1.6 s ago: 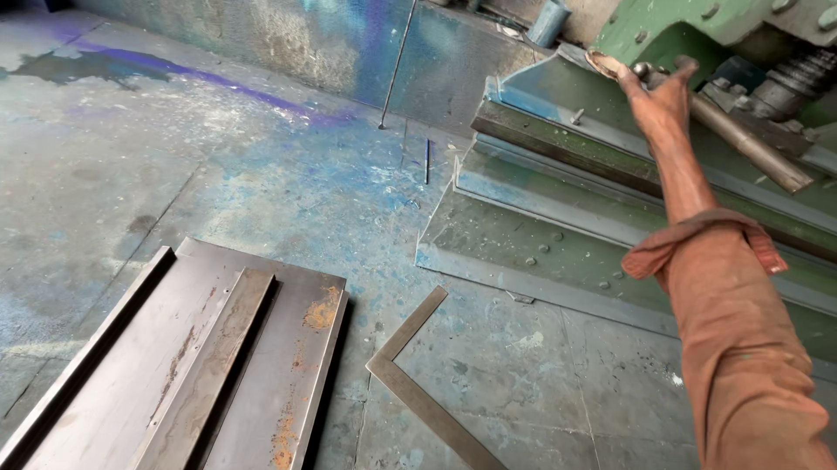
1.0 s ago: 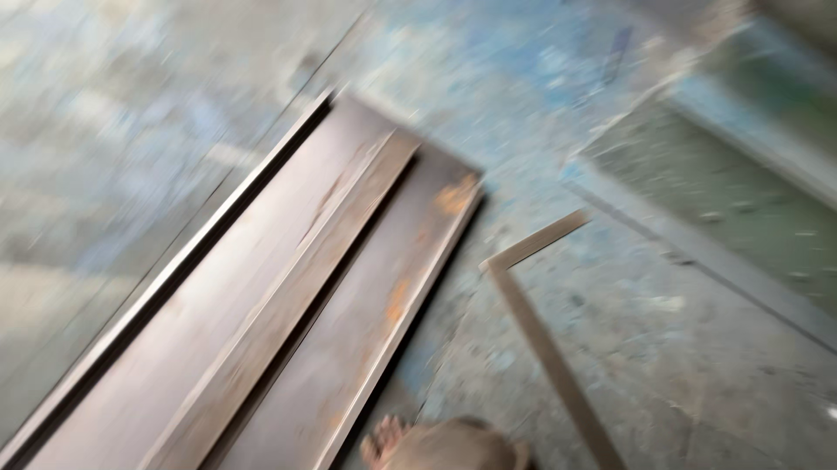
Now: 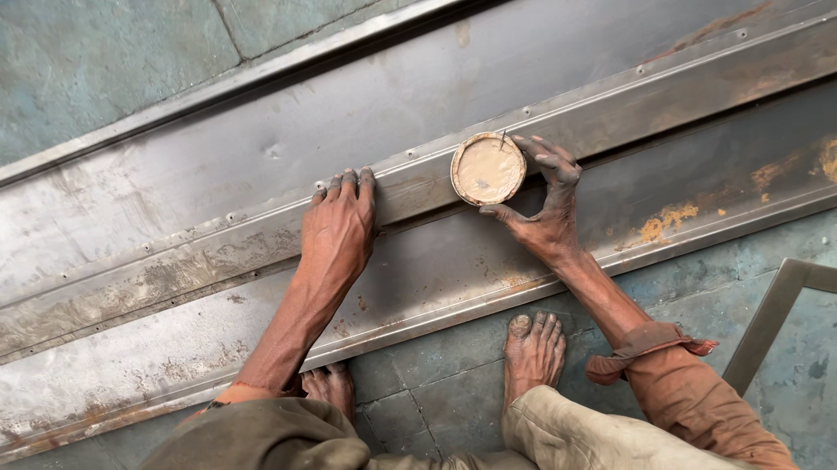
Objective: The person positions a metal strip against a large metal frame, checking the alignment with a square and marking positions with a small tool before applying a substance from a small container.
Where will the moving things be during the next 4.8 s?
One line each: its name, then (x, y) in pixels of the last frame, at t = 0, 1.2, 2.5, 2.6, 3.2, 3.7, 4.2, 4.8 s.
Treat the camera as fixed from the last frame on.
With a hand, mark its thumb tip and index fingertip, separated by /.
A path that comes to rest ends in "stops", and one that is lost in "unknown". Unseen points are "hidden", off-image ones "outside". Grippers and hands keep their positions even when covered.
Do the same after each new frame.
small thin marking stick: (502, 140) (494, 169) hidden hidden (550, 175) hidden hidden (640, 148)
left hand: (360, 212)/(359, 169) (355, 215)/(364, 170) (355, 217)/(378, 169) (355, 216)/(378, 168) (356, 213)/(376, 163) (391, 221)/(407, 193) stops
right hand: (479, 212)/(533, 157) (504, 176)/(509, 156) (543, 107)/(555, 96) (547, 109)/(557, 95) (563, 175)/(564, 172) (553, 177)/(567, 179) (507, 191)/(517, 187) (653, 151)/(651, 147)

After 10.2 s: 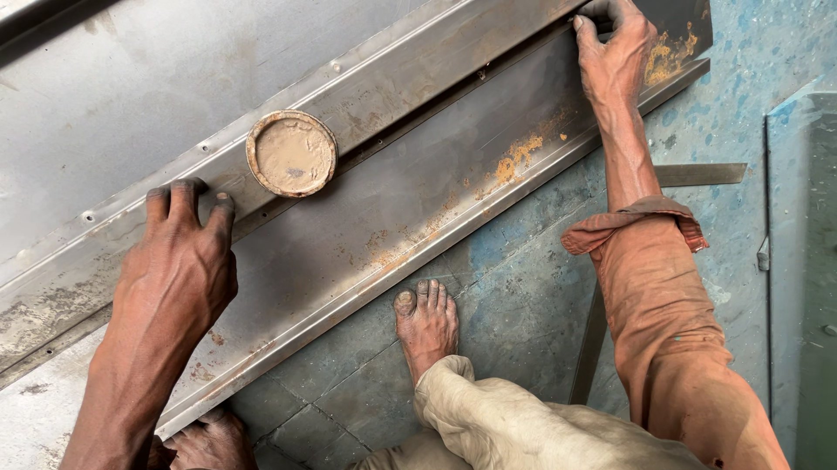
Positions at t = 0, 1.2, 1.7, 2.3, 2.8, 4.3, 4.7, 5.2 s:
small thin marking stick: hidden outside outside outside hidden hidden (313, 141) (321, 103)
left hand: (214, 246)/(218, 202) (216, 256)/(219, 198) (219, 254)/(222, 200) (222, 255)/(224, 199) (227, 272)/(221, 204) (212, 282)/(221, 221) (219, 257)/(213, 200) (222, 254)/(216, 207)
right hand: (587, 22)/(586, 17) outside outside outside unknown

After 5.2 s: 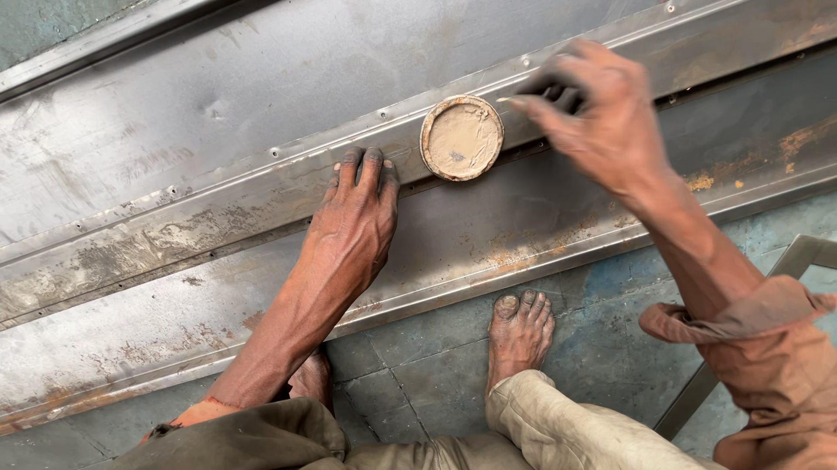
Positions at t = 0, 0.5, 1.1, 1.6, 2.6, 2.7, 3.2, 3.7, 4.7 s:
small thin marking stick: (506, 99) outside outside outside (413, 162) (397, 179) (525, 71) (498, 106) (380, 103)
left hand: (372, 215)/(380, 172) (370, 221)/(383, 160) (367, 232)/(373, 166) (366, 227)/(373, 165) (380, 296)/(379, 251) (378, 307)/(377, 264) (388, 316)/(383, 279) (313, 233)/(322, 195) (359, 237)/(347, 180)
right hand: (524, 106)/(541, 94) outside outside outside (429, 168)/(429, 151) (412, 181)/(412, 160) (535, 76)/(540, 66) (511, 97)/(520, 88) (387, 99)/(406, 94)

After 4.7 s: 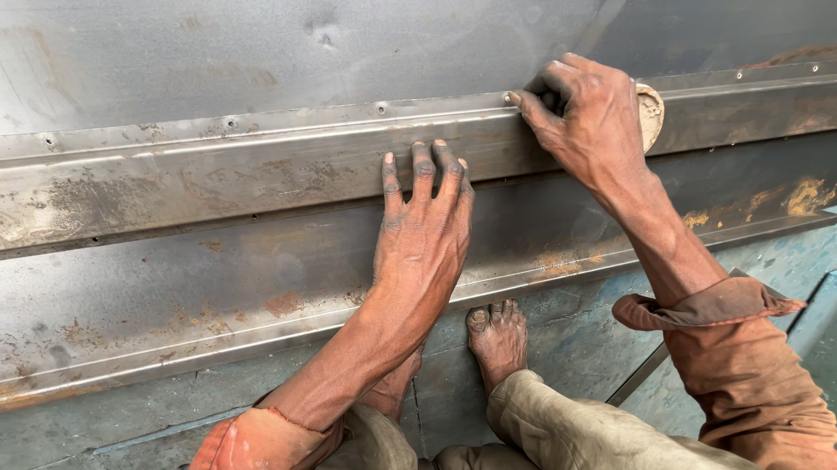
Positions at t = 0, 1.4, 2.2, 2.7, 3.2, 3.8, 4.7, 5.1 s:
small thin marking stick: (507, 97) (507, 184) (664, 116) (519, 168) (504, 161) (395, 206) (584, 97) (396, 107)
left hand: (449, 234)/(453, 171) (437, 212)/(454, 159) (385, 216)/(393, 167) (310, 247)/(304, 196) (303, 240)/(305, 194) (299, 241)/(305, 193) (509, 371)/(489, 346) (354, 263)/(341, 256)
right hand: (520, 95)/(541, 96) (514, 188)/(522, 185) (686, 126)/(691, 113) (543, 167)/(541, 154) (511, 175)/(516, 166) (408, 213)/(409, 203) (593, 122)/(600, 124) (418, 96)/(420, 88)

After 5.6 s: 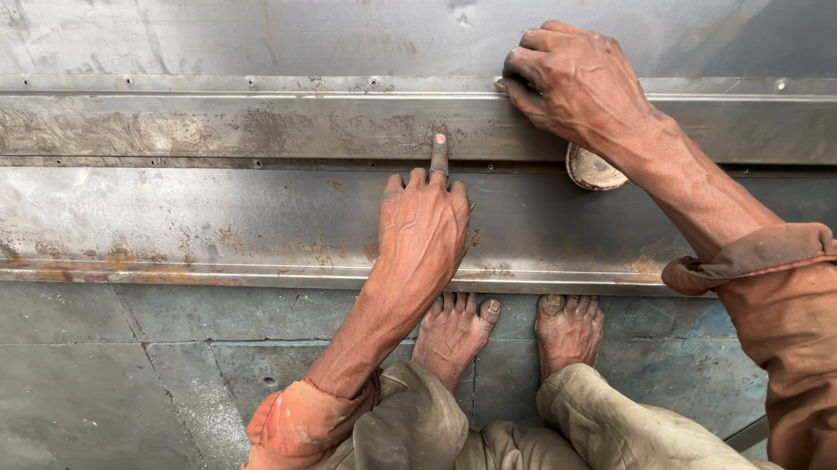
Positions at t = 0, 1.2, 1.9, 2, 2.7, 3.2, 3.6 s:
small thin marking stick: (498, 85) hidden (545, 31) (431, 43) (386, 76) (390, 77) (383, 163)
left hand: (461, 219)/(442, 212) (451, 189)/(436, 185) (297, 184)/(304, 136) (292, 183)/(303, 135) (297, 171)/(307, 131) (299, 174)/(310, 129) (303, 167)/(306, 133)
right hand: (512, 84)/(523, 68) (625, 95)/(643, 90) (578, 29)/(571, 11) (473, 36)/(470, 18) (397, 73)/(410, 60) (408, 74)/(412, 62) (400, 170)/(399, 160)

